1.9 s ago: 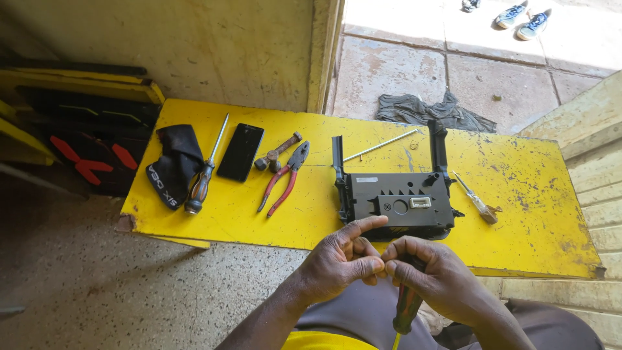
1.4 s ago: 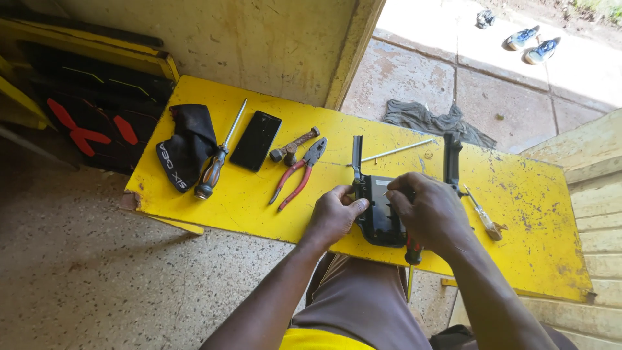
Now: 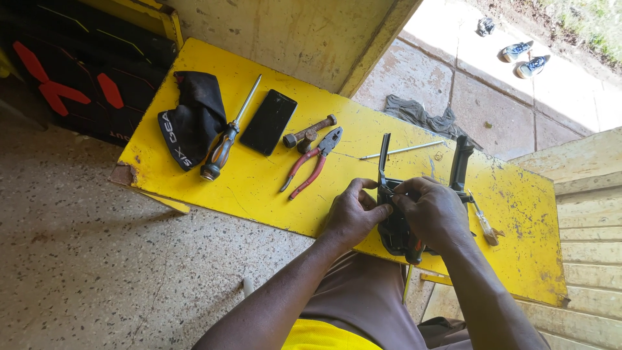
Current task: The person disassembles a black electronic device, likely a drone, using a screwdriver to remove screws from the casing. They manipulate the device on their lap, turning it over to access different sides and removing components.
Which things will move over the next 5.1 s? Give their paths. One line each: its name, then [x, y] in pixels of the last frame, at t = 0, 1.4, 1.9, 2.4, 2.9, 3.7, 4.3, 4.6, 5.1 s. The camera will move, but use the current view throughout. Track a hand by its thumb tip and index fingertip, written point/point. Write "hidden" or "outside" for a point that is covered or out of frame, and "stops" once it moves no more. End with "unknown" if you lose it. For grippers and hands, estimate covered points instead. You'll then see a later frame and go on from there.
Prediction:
black plastic electronic device with two brackets: [413, 219] [426, 219] stops
red and black handled screwdriver: [414, 253] [476, 195] [459, 189] [457, 190] [443, 179] [437, 180] [439, 180] stops
left hand: [388, 207]/[375, 184] [389, 196]/[378, 187] [389, 195]/[377, 186] [389, 194]/[378, 186] [389, 201]/[377, 187] stops
right hand: [400, 197]/[394, 190] [533, 143]/[536, 141] [502, 145]/[503, 144] [495, 147]/[495, 147] [464, 169]/[458, 158] [454, 176]/[455, 140] [460, 184]/[467, 151] [454, 185]/[463, 151] [448, 152]/[469, 158]

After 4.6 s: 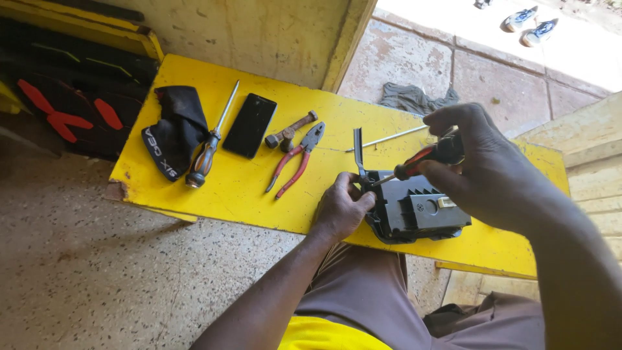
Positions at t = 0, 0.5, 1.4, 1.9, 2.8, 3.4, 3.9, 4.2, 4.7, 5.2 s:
black plastic electronic device with two brackets: [415, 205] [416, 206] [414, 206] [416, 207] [418, 208] [416, 209] [426, 212] [420, 208] [396, 202] [403, 205]
red and black handled screwdriver: [411, 166] [414, 167] [413, 169] [415, 169] [408, 166] [416, 166] [531, 206] [527, 274] [530, 286] [524, 285]
left hand: [374, 193]/[364, 182] [375, 193]/[364, 181] [374, 194]/[364, 184] [375, 195]/[364, 183] [376, 196]/[362, 181] [375, 195]/[366, 186] [379, 190]/[354, 179] [387, 131]/[395, 137] [393, 141]/[377, 149] [405, 139]/[401, 137]
right hand: [427, 170]/[434, 134] [416, 136]/[440, 140] [428, 167]/[418, 149] [425, 152]/[425, 141] [409, 158]/[408, 135] [415, 141]/[444, 145] [603, 218]/[596, 221] [577, 293]/[554, 285] [575, 305]/[561, 298] [570, 303]/[553, 293]

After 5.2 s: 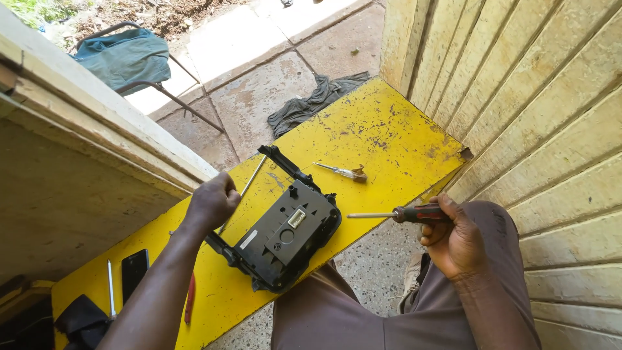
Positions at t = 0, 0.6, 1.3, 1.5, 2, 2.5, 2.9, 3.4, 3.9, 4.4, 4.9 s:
black plastic electronic device with two brackets: [286, 233] [293, 230] [289, 236] [285, 233] [282, 236] [280, 238] [282, 239] [296, 249] [295, 244] [293, 246] [295, 249]
red and black handled screwdriver: [406, 214] [348, 177] [357, 181] [353, 190] [355, 206] [361, 207] [362, 203] [370, 194] [373, 187] [369, 192] [384, 188]
left hand: [235, 195]/[236, 193] [284, 217]/[298, 207] [283, 220]/[285, 217] [275, 218]/[278, 212] [275, 219]/[282, 213] [275, 221]/[283, 217] [275, 221]/[283, 215] [288, 225]/[297, 220] [289, 224]/[297, 220] [293, 225]/[300, 221] [287, 229]/[292, 226]
right hand: [444, 197]/[429, 201] [367, 196]/[362, 183] [381, 197]/[376, 185] [377, 202]/[373, 190] [379, 218]/[372, 204] [385, 218]/[380, 205] [390, 216]/[385, 203] [401, 210]/[396, 196] [401, 200]/[395, 187] [398, 206]/[392, 192] [400, 222]/[397, 190]

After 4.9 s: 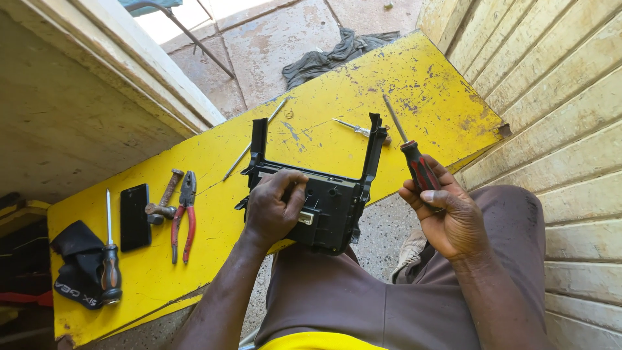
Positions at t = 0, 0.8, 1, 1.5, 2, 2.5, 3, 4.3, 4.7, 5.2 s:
black plastic electronic device with two brackets: [306, 207] [309, 204] [307, 206] [301, 208] [282, 215] [282, 217] [284, 193] [273, 198] stops
red and black handled screwdriver: [413, 156] [397, 161] [395, 167] [358, 181] [337, 215] [335, 234] [338, 159] [350, 218] [346, 218] [351, 196]
left hand: [301, 185]/[307, 182] [298, 180]/[305, 175] [298, 182]/[304, 176] [278, 173]/[285, 169] [252, 181]/[254, 177] [246, 184]/[249, 179] [264, 156]/[270, 149] [328, 239]/[332, 214] [323, 244]/[330, 228] [318, 235]/[312, 214]
right hand: [425, 194]/[426, 160] [417, 199]/[412, 160] [405, 200]/[405, 169] [380, 208]/[371, 192] [369, 235]/[354, 215] [364, 249]/[351, 231] [356, 183]/[351, 167] [332, 239]/[335, 248] [326, 238]/[337, 253] [329, 215]/[332, 211]

